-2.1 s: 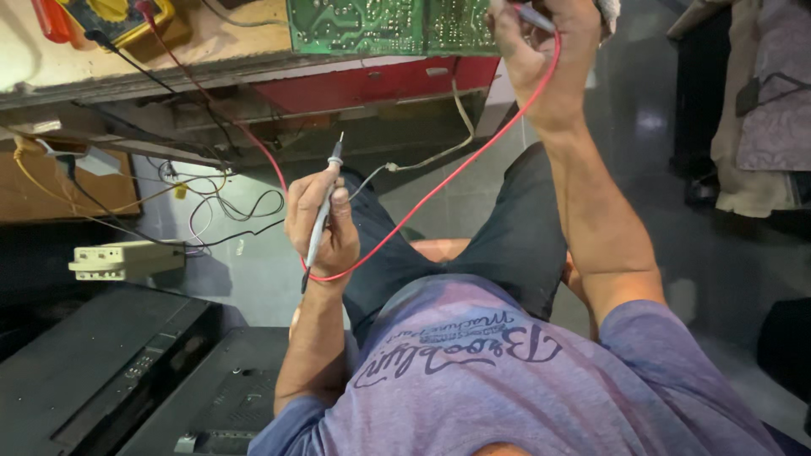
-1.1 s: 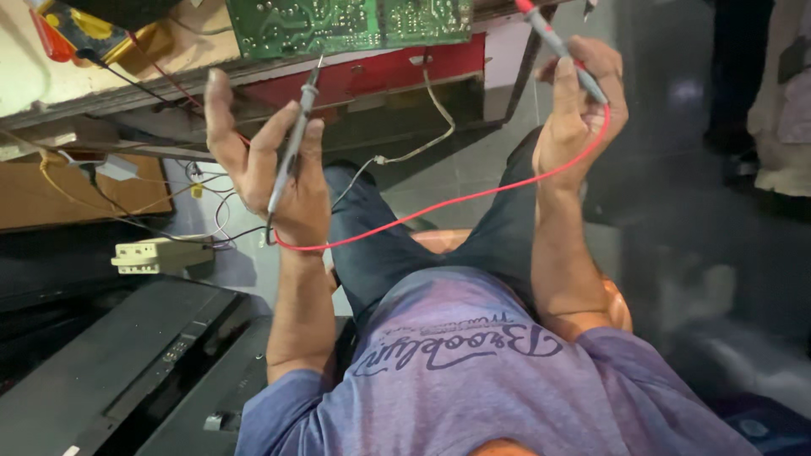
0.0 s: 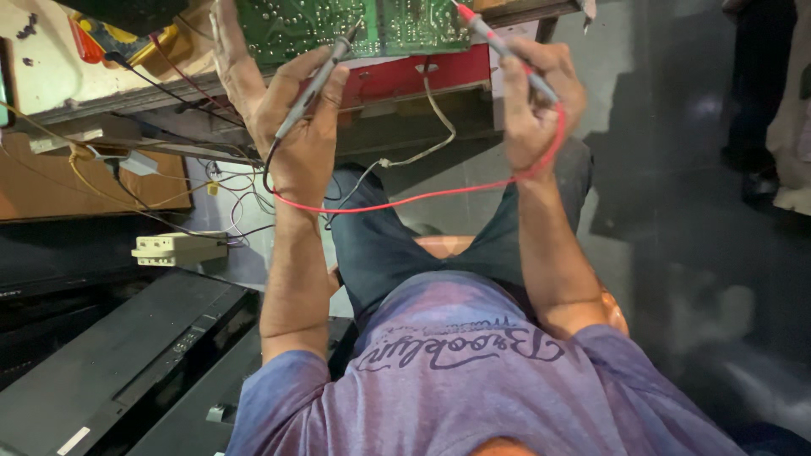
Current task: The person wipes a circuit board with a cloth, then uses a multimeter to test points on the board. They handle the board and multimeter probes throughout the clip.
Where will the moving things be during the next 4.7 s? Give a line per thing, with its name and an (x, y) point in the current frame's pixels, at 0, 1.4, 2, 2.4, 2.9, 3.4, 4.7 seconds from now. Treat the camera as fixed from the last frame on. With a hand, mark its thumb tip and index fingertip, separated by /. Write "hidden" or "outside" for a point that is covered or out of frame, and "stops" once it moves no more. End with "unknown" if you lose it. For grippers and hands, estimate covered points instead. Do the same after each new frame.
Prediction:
grey multimeter probe with red tip and lead: (504, 51) (482, 20) (484, 11) (470, 31) (381, 110) (375, 229) (383, 32)
grey multimeter probe with black tip and lead: (314, 84) (339, 72) (375, 19) (382, 50) (388, 159) (514, 76) (470, 18)
left hand: (345, 67)/(327, 54) (364, 57)/(345, 37) (387, 7)/outside (405, 30)/outside (422, 135)/(416, 105) (377, 239)/(391, 216) (399, 28)/outside
right hand: (513, 62)/(513, 50) (460, 11)/(463, 3) (471, 9)/outside (464, 34)/(472, 20) (419, 135)/(421, 112) (483, 52)/(497, 41) (448, 3)/outside

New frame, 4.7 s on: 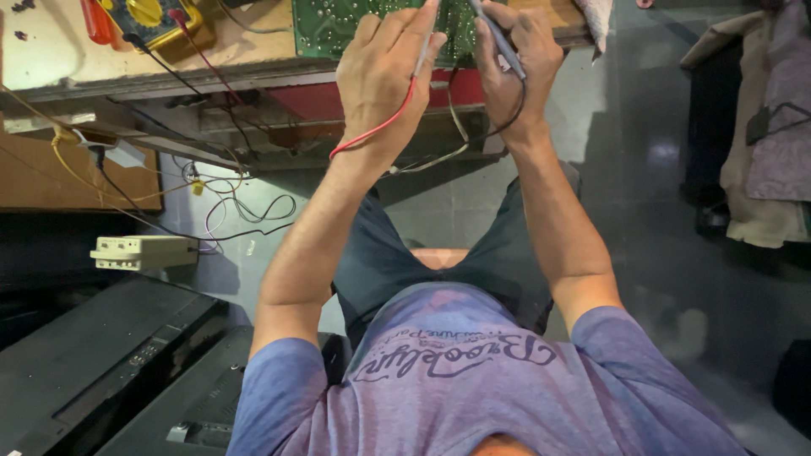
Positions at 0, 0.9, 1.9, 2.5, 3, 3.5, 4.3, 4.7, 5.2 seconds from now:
grey multimeter probe with red tip and lead: (423, 41) (433, 14) (438, 10) (437, 6) (438, 4) (432, 18) (424, 39) stops
grey multimeter probe with black tip and lead: (499, 38) (506, 31) (506, 24) (504, 25) (506, 24) (514, 13) (592, 54) (575, 82) (560, 97)
left hand: (438, 39)/outside (451, 31)/outside (459, 31)/outside (455, 36)/outside (455, 32)/outside (454, 14)/outside (436, 31)/(434, 5) (430, 33)/(429, 12) (438, 31)/(435, 8)
right hand: (480, 23)/(489, 9) (491, 18)/(493, 3) (495, 15)/(500, 2) (492, 17)/(499, 3) (494, 14)/(500, 0) (505, 5)/outside (574, 26)/(565, 27) (551, 48)/(549, 49) (550, 59)/(550, 54)

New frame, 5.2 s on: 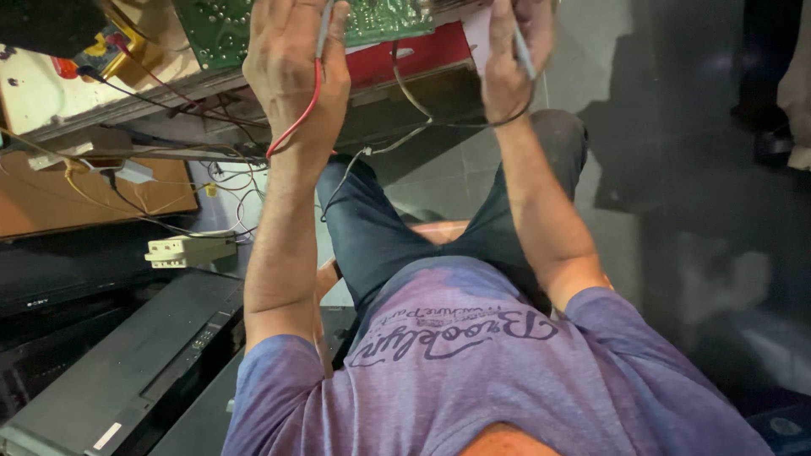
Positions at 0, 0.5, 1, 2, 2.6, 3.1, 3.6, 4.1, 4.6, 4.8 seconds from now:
grey multimeter probe with red tip and lead: (324, 25) (276, 78) (319, 109) (366, 59) (347, 74) (321, 64) (324, 34) (332, 23) stops
grey multimeter probe with black tip and lead: (521, 46) (484, 60) (480, 57) (497, 26) (509, 16) (498, 9) outside outside outside outside
left hand: (341, 10)/outside (293, 80)/(267, 51) (337, 111)/(315, 91) (384, 64)/(368, 33) (365, 77)/(343, 50) (340, 52)/(315, 20) (341, 20)/outside (348, 5)/outside stops
right hand: (501, 4)/outside (472, 43)/(483, 16) (464, 47)/(473, 29) (463, 2)/outside outside outside outside outside outside outside

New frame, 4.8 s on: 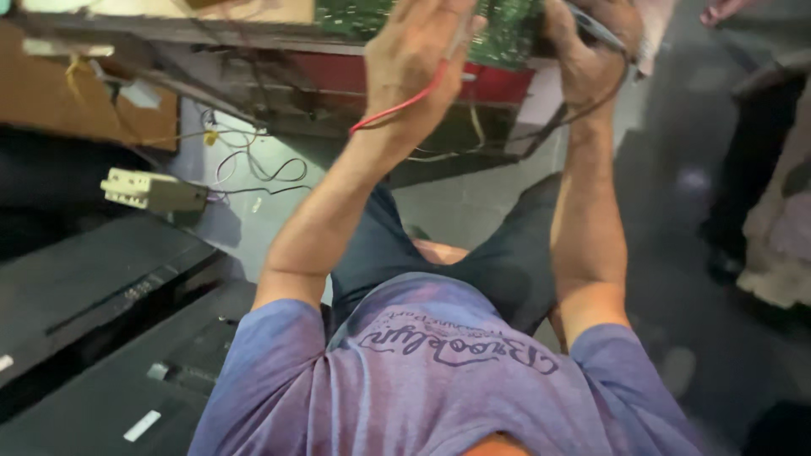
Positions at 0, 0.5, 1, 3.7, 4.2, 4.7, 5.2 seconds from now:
grey multimeter probe with red tip and lead: (457, 32) (467, 14) (470, 2) hidden (347, 84) (457, 26) (455, 21)
grey multimeter probe with black tip and lead: (596, 28) (580, 4) (580, 3) (256, 47) (532, 101) (548, 42) (538, 42)
left hand: (476, 23)/outside (483, 19)/outside (488, 21)/outside (155, 1)/outside (361, 101)/(345, 80) (471, 36)/outside (470, 28)/outside
right hand: (554, 1)/(559, 9) outside outside (239, 58)/(221, 15) (526, 104)/(538, 93) (534, 32)/(553, 17) (523, 27)/(539, 12)

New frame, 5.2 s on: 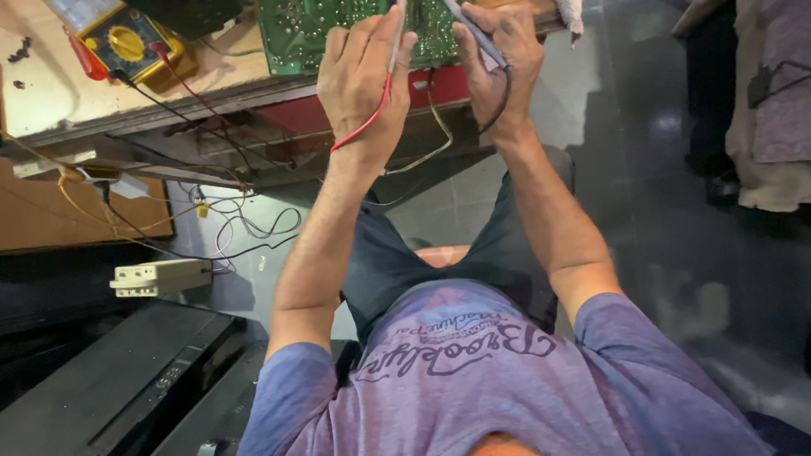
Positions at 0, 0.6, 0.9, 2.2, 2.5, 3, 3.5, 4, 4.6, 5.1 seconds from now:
grey multimeter probe with red tip and lead: (397, 35) (399, 43) (395, 22) (383, 118) (342, 167) (339, 179) (335, 184) (353, 194) (362, 184) (364, 184)
grey multimeter probe with black tip and lead: (476, 33) (478, 35) (477, 22) (509, 57) (491, 57) (528, 32) (660, 13) (605, 83) (603, 109) (626, 91)
left hand: (412, 38)/(399, 3) (412, 38)/(399, 3) (418, 35)/outside (393, 123)/(382, 105) (347, 166)/(342, 163) (343, 175)/(339, 174) (335, 180)/(335, 181) (352, 193)/(355, 193) (361, 184)/(361, 185) (362, 184)/(362, 186)
right hand: (459, 25)/(469, 8) (460, 28)/(470, 11) (466, 24)/(475, 7) (499, 48)/(499, 36) (481, 48)/(480, 38) (500, 6)/(509, 15) outside (599, 77)/(603, 77) (599, 84)/(602, 75) (642, 84)/(608, 78)

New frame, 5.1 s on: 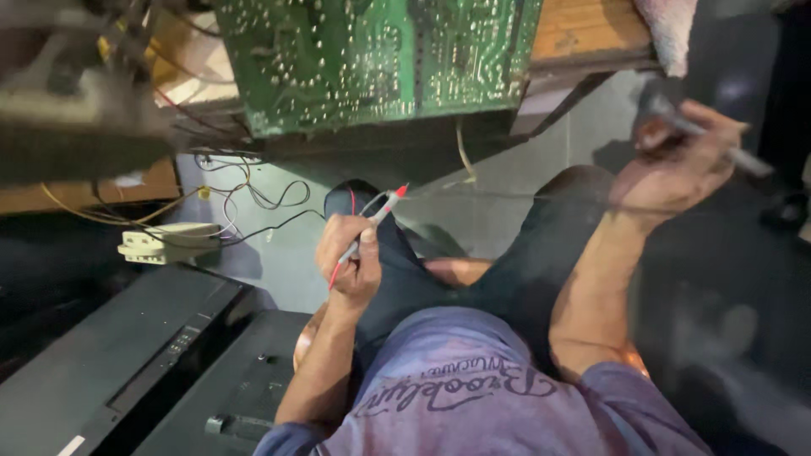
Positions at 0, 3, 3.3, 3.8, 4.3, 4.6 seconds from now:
grey multimeter probe with red tip and lead: (373, 224) (436, 245) (442, 257) (504, 278) (489, 250) (556, 170)
grey multimeter probe with black tip and lead: (712, 137) (449, 246) (458, 263) (518, 270) (502, 231) (577, 153)
black power plug with cord: hidden (99, 232) (148, 267) (361, 368) (445, 347) (527, 190)
left hand: (370, 225)/(370, 226) (149, 195)/(134, 183) (238, 221)/(228, 213) (444, 254)/(431, 236) (477, 207)/(467, 203) (340, 155)/(319, 132)
right hand: (737, 133)/(692, 113) (436, 243)/(434, 234) (438, 252)/(445, 249) (488, 249)/(496, 247) (477, 208)/(502, 191) (545, 113)/(561, 99)

